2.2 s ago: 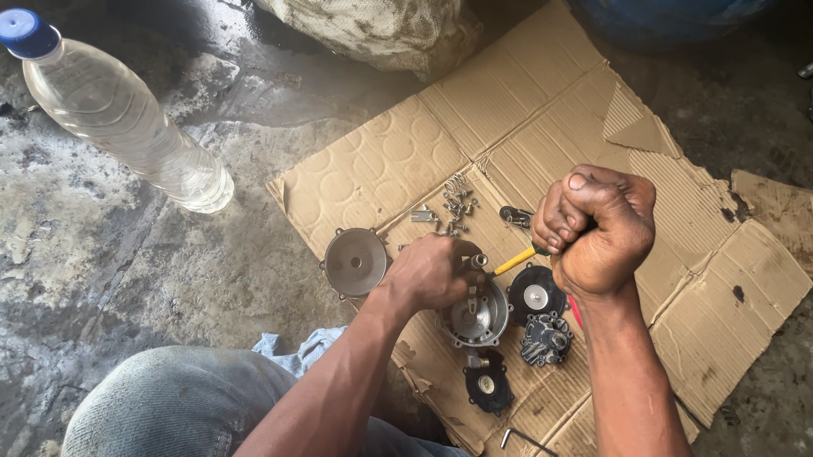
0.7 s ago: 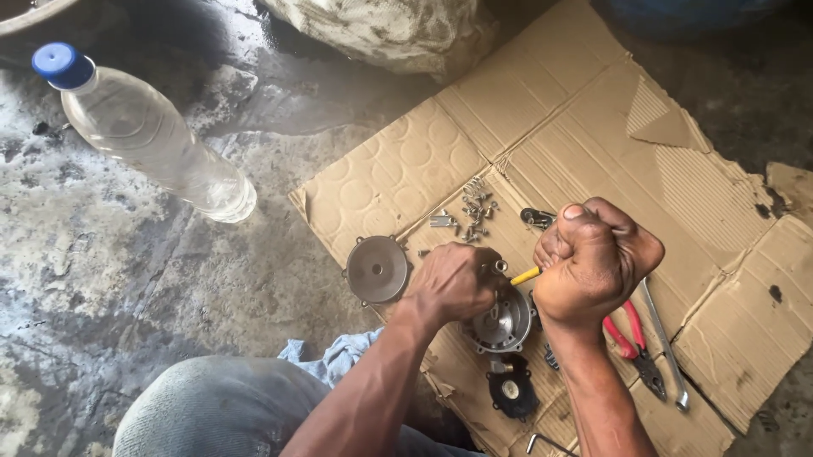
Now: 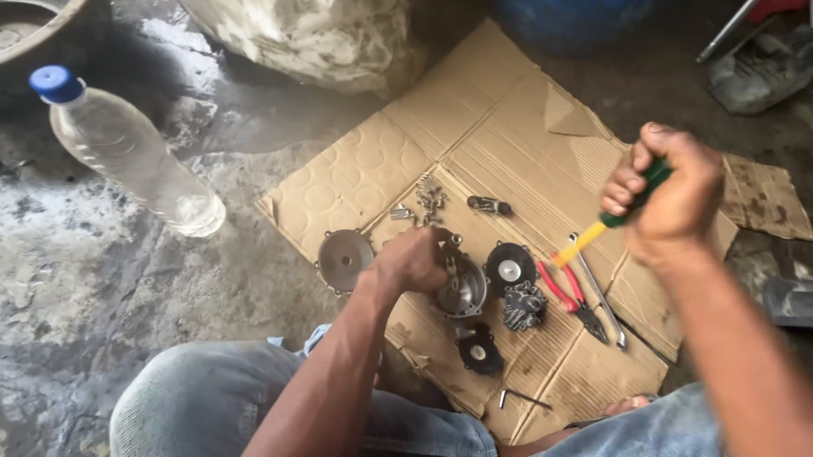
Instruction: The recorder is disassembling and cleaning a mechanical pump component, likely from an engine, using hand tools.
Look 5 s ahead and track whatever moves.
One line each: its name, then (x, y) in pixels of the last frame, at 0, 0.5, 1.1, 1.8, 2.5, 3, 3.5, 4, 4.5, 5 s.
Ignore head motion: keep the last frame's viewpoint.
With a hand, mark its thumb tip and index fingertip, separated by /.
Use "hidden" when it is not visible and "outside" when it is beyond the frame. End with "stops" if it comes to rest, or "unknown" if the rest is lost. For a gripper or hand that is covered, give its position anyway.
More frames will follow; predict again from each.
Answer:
green-handled screwdriver with yellow shaft: (600, 227) (657, 279) (636, 284) (571, 330) stops
large black rubber diaphragm with metal center: (509, 270) (509, 270) (509, 270) (509, 270) (509, 270) (509, 270) (509, 270) (516, 264) (542, 229) (514, 227)
left hand: (440, 276)/(448, 245) (457, 290)/(454, 230) (452, 295)/(443, 212) (454, 275)/(438, 251) (421, 266)/(416, 240) (418, 294)/(433, 292) (434, 311)/(477, 275) (445, 310)/(466, 289) (447, 321)/(465, 278) (512, 255)/(495, 261)
right hand: (651, 138)/(647, 169) (602, 199)/(607, 222) (575, 214)/(581, 223) (556, 257)/(560, 254) (526, 272)/(525, 264) (508, 284)/(502, 278) (558, 248)/(551, 233) (523, 258)/(530, 247) (546, 223)/(535, 198) (524, 224)/(516, 203)

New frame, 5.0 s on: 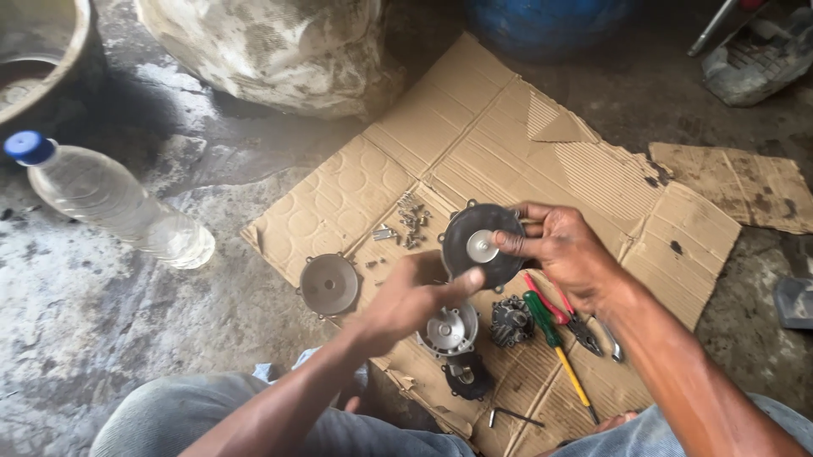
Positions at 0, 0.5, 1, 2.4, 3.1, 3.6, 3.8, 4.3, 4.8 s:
large black rubber diaphragm with metal center: (483, 246) (469, 249) (497, 218) (460, 224) (469, 234) (464, 238) (461, 264) (469, 276) (464, 292)
left hand: (478, 277)/(467, 282) (477, 288)/(474, 285) (425, 226)/(445, 252) (445, 254)/(431, 223) (448, 258)/(443, 239) (432, 261)/(435, 239) (420, 272)/(440, 253) (435, 270)/(442, 266) (442, 270)/(445, 267)
right hand: (493, 243)/(487, 220) (484, 243)/(485, 232) (509, 221)/(513, 215) (466, 258)/(468, 228) (463, 263)/(468, 256) (474, 272)/(469, 257) (483, 262)/(477, 240) (514, 245)/(493, 273) (484, 265)/(459, 288)

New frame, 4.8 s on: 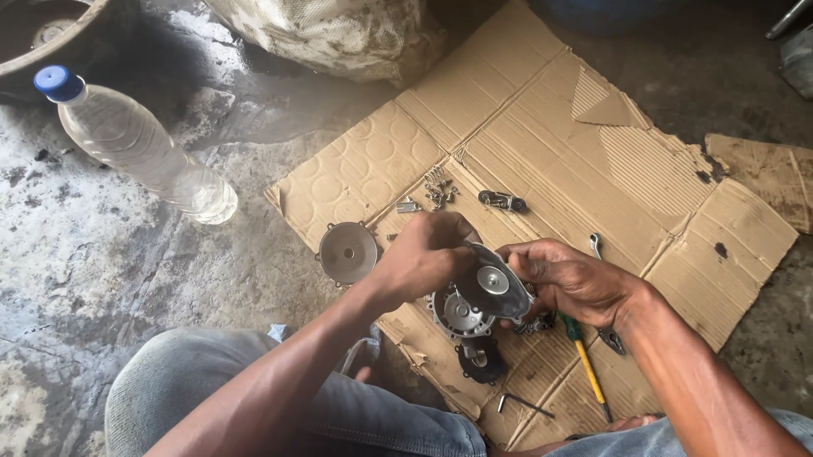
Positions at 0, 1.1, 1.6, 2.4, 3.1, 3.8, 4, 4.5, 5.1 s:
large black rubber diaphragm with metal center: (492, 281) (497, 230) (478, 245) (493, 264) (457, 298) stops
left hand: (469, 254)/(472, 252) (461, 213)/(469, 217) (461, 195)/(474, 219) (481, 241)/(474, 243) (454, 288)/(442, 267) (444, 281)/(433, 268) (447, 284)/(433, 264) (444, 290)/(436, 258) (435, 291)/(437, 266)
right hand: (516, 254)/(484, 274) (537, 232)/(517, 227) (523, 255)/(493, 244) (502, 257)/(487, 234) (463, 300)/(460, 272) (471, 292)/(477, 260) (470, 295)/(480, 261) (465, 297)/(493, 267) (490, 287)/(494, 272)

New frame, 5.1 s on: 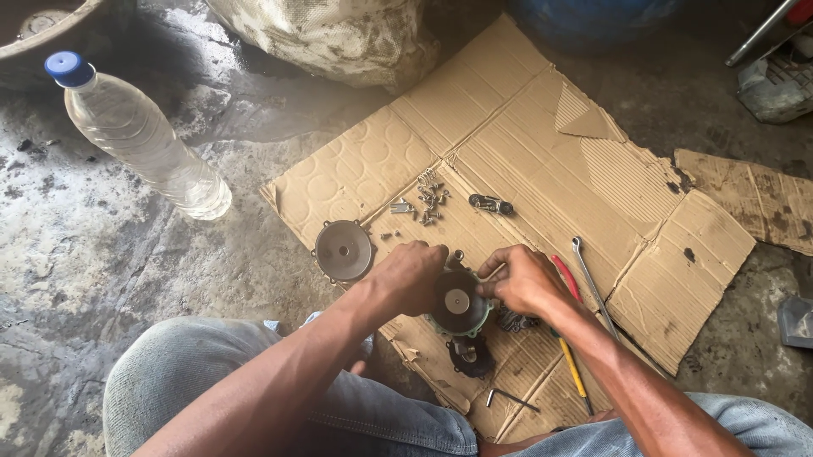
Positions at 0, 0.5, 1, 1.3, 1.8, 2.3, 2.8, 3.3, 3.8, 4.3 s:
left hand: (429, 296)/(431, 272) (446, 290)/(426, 275) (428, 277)/(418, 279) (423, 276)/(417, 278) (422, 276)/(416, 279) (429, 277)/(417, 278) (426, 277)/(417, 279) (406, 242)/(390, 238) (387, 242)/(375, 236) (360, 220)/(349, 213)
right hand: (480, 293)/(483, 278) (481, 286)/(482, 269) (498, 298)/(496, 290) (494, 302)/(492, 293) (494, 305)/(492, 294) (495, 303)/(492, 293) (494, 302)/(492, 291) (505, 264)/(503, 257) (437, 216)/(439, 203) (450, 229)/(444, 219)

